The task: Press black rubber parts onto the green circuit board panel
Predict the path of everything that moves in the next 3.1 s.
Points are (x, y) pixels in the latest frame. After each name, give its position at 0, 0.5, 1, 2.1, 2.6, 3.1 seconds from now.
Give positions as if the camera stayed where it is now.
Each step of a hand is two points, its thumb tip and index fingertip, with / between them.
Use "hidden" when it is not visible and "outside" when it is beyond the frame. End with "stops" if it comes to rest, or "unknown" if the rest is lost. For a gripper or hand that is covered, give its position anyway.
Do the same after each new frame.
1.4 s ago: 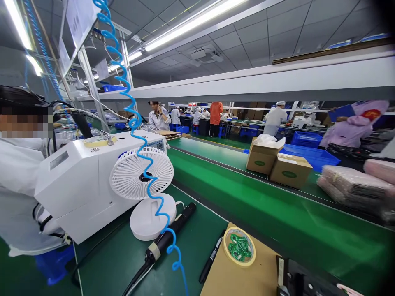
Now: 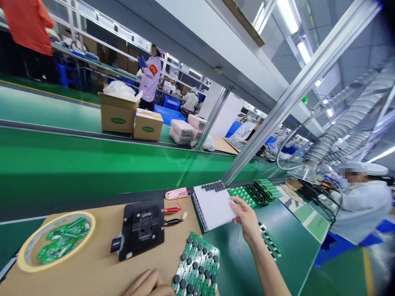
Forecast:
right hand: (231, 202)/(229, 201) (221, 200)/(218, 200) (208, 191)/(208, 193) outside outside outside

